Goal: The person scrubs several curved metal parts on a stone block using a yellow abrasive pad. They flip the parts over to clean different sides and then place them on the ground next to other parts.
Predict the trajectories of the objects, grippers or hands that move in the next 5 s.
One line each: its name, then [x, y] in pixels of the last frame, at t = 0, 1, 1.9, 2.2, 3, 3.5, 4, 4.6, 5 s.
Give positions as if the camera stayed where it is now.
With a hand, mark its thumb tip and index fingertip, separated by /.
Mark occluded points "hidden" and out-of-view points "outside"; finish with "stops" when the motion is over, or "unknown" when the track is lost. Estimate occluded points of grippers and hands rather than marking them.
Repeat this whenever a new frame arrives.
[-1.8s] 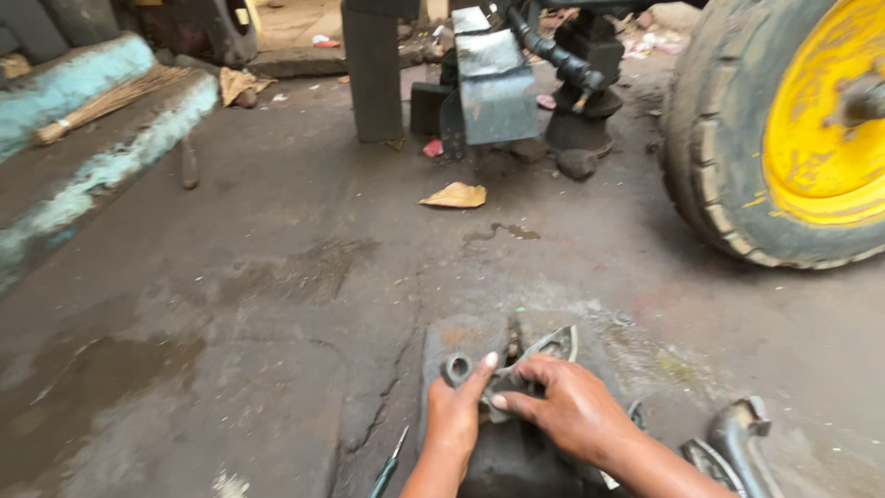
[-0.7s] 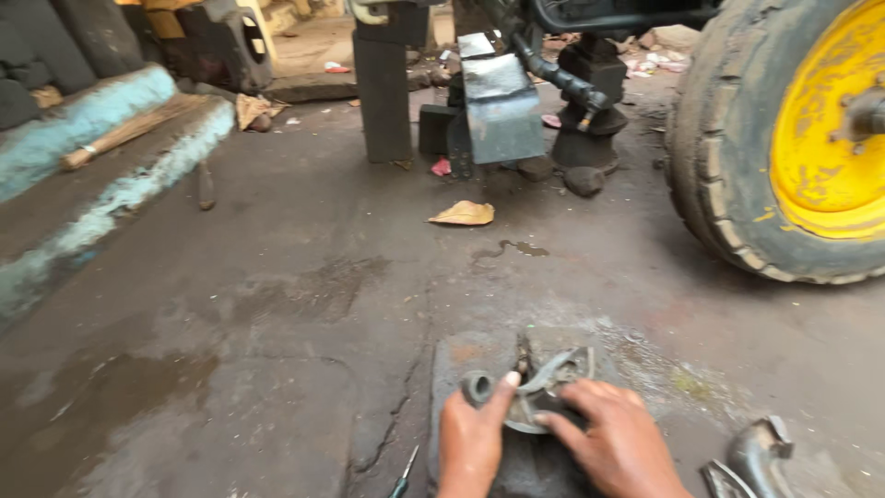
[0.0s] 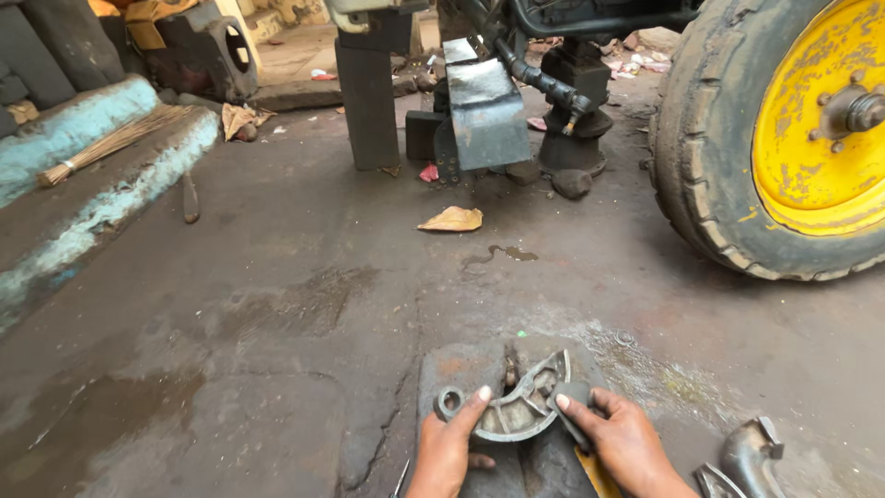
curved metal brake shoe: [517, 409] [512, 407] [511, 411] [512, 408] [514, 420] [511, 406] [528, 420] [533, 431] [533, 431]
gray sandpaper piece: [573, 407] [574, 400] [557, 424] [555, 435] [591, 396] [558, 401] [586, 382] [567, 394] [569, 394]
left hand: [482, 397]/[483, 397] [477, 389]/[477, 392] [478, 389]/[482, 393] [476, 389]/[480, 395] [462, 380]/[499, 396] [504, 415]/[465, 379] [512, 423]/[503, 408] [527, 422]/[515, 403] [536, 473]/[508, 386]
right hand: [562, 404]/[563, 410] [555, 378]/[562, 398] [541, 412]/[540, 430] [543, 406]/[543, 430] [592, 388]/[588, 388] [556, 395]/[548, 400] [597, 371]/[583, 385] [559, 393]/[557, 398] [557, 403]/[559, 372]

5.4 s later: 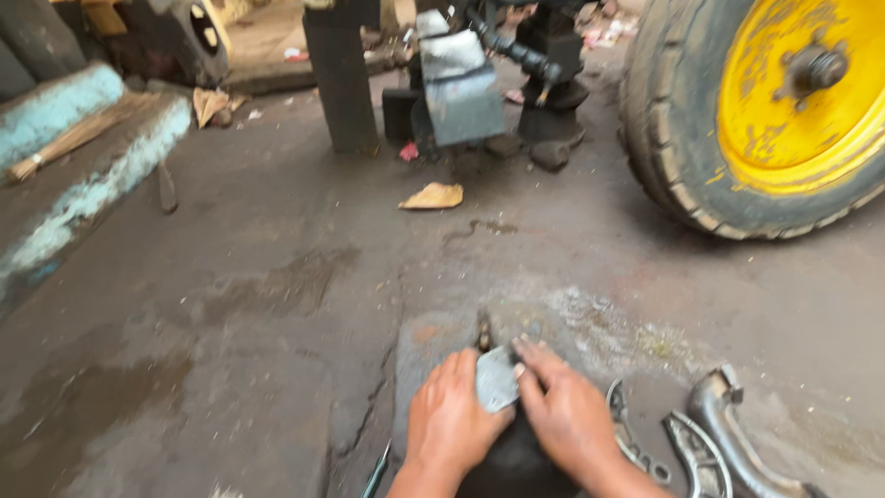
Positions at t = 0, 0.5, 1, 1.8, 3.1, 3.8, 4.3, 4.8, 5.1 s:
left hand: [511, 400]/[477, 362] [509, 406]/[477, 362] [514, 402]/[476, 361] [513, 402]/[479, 361] [517, 402]/[481, 370] [493, 398]/[476, 369] [493, 403]/[478, 377] [507, 401]/[476, 367] [498, 403]/[474, 371]
right hand: [520, 373]/[521, 346] [516, 397]/[513, 364] [529, 395]/[534, 359] [505, 415]/[535, 342] [497, 402]/[544, 343] [472, 412]/[522, 347] [464, 458]/[510, 351] [489, 396]/[539, 346] [475, 407]/[523, 347]

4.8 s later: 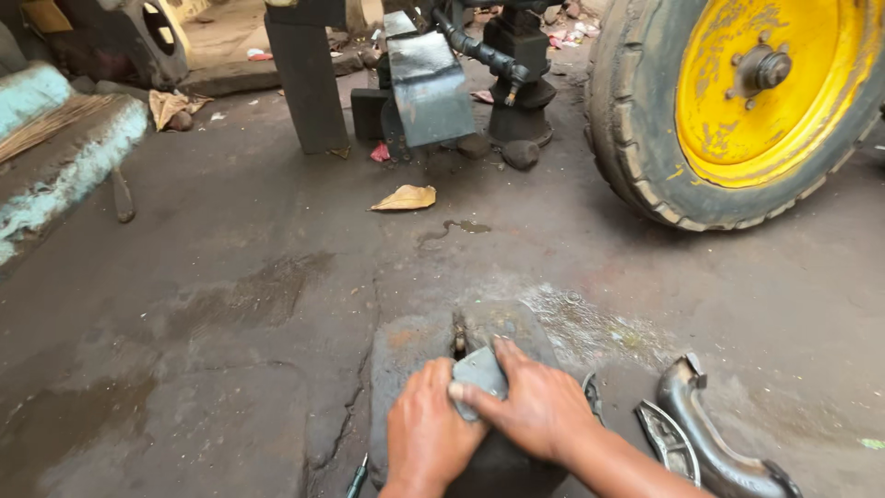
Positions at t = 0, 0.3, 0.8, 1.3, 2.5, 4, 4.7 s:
right hand: [461, 395]/[510, 342] [447, 406]/[494, 344] [446, 444]/[483, 348] [429, 468]/[480, 355] [463, 431]/[500, 363] [452, 460]/[497, 356] [443, 459]/[483, 353]

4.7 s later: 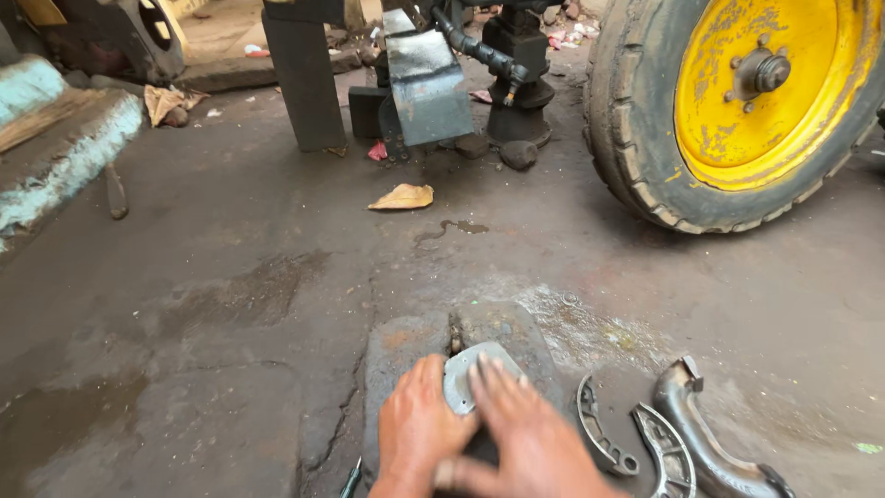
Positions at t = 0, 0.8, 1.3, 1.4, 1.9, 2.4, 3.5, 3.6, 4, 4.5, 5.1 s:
curved metal brake shoe: [473, 376] [481, 376] [462, 374] [465, 374] [463, 380] [459, 371] [442, 362] [450, 356] [458, 360] [454, 363] [450, 362]
left hand: [481, 408]/[446, 372] [460, 427]/[426, 375] [466, 410]/[420, 363] [463, 411]/[424, 370] [465, 414]/[421, 376] [459, 416]/[408, 369] [451, 392]/[403, 348] [451, 398]/[400, 355] [460, 404]/[413, 352] [473, 409]/[419, 348] [456, 397]/[399, 346]
right hand: [442, 470]/[483, 362] [455, 459]/[477, 365] [445, 479]/[468, 369] [466, 437]/[485, 350] [448, 426]/[487, 353] [420, 454]/[456, 363] [431, 419]/[461, 333] [446, 384]/[479, 325] [452, 384]/[487, 323] [441, 415]/[480, 333] [439, 398]/[478, 328]

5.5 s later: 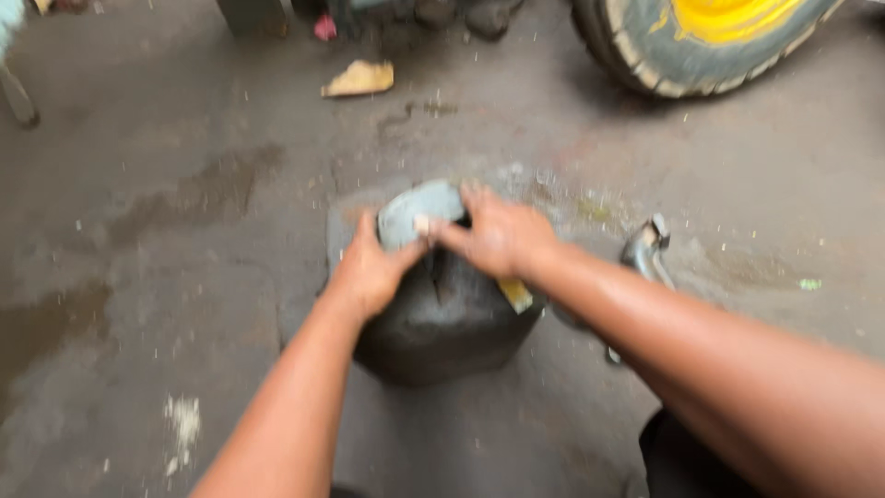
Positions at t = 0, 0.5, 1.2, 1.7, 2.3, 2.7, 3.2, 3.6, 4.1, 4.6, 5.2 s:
left hand: [430, 240]/[378, 212] [425, 234]/[371, 202] [431, 227]/[358, 195] [431, 224]/[374, 201] [428, 231]/[374, 201] [433, 228]/[379, 202] [437, 238]/[375, 206] [439, 248]/[380, 211] stops
right hand: [420, 222]/[466, 175] [407, 234]/[447, 168] [402, 259]/[443, 171] [395, 229]/[440, 160] [400, 251]/[440, 181] [397, 246]/[440, 178] [402, 272]/[443, 186] [401, 272]/[436, 187] [394, 224]/[429, 157] [391, 256]/[429, 176] [399, 288]/[423, 194]

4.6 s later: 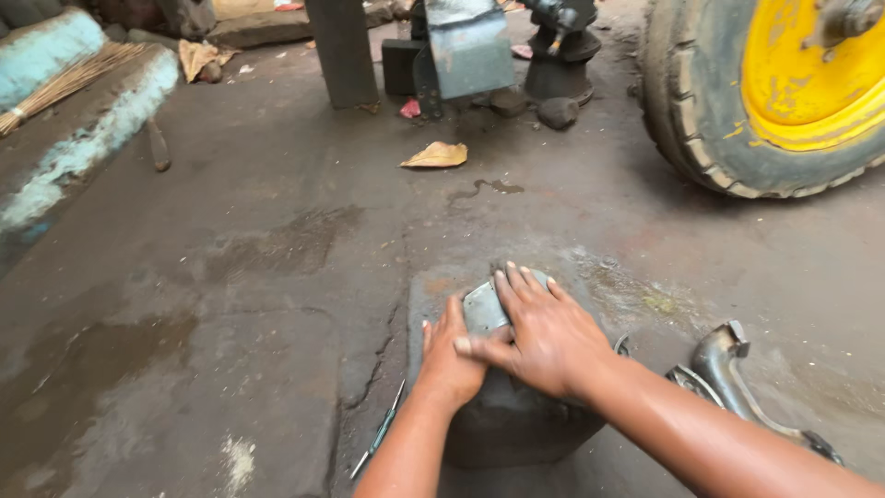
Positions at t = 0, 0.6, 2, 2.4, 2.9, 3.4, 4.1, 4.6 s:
curved metal brake shoe: [489, 306] [492, 299] [499, 294] [498, 305] [487, 295] [494, 304] [510, 326] [506, 322]
left hand: [509, 332]/[459, 291] [500, 340]/[452, 292] [497, 350]/[440, 301] [505, 345]/[449, 302] [496, 344]/[438, 301] [506, 343]/[441, 302] [494, 333]/[471, 348] [518, 352]/[479, 302]
right hand: [464, 350]/[503, 273] [470, 384]/[497, 290] [458, 418]/[464, 310] [471, 387]/[475, 290] [473, 359]/[508, 275] [507, 348]/[513, 276] [547, 309]/[534, 282] [527, 322]/[510, 282]

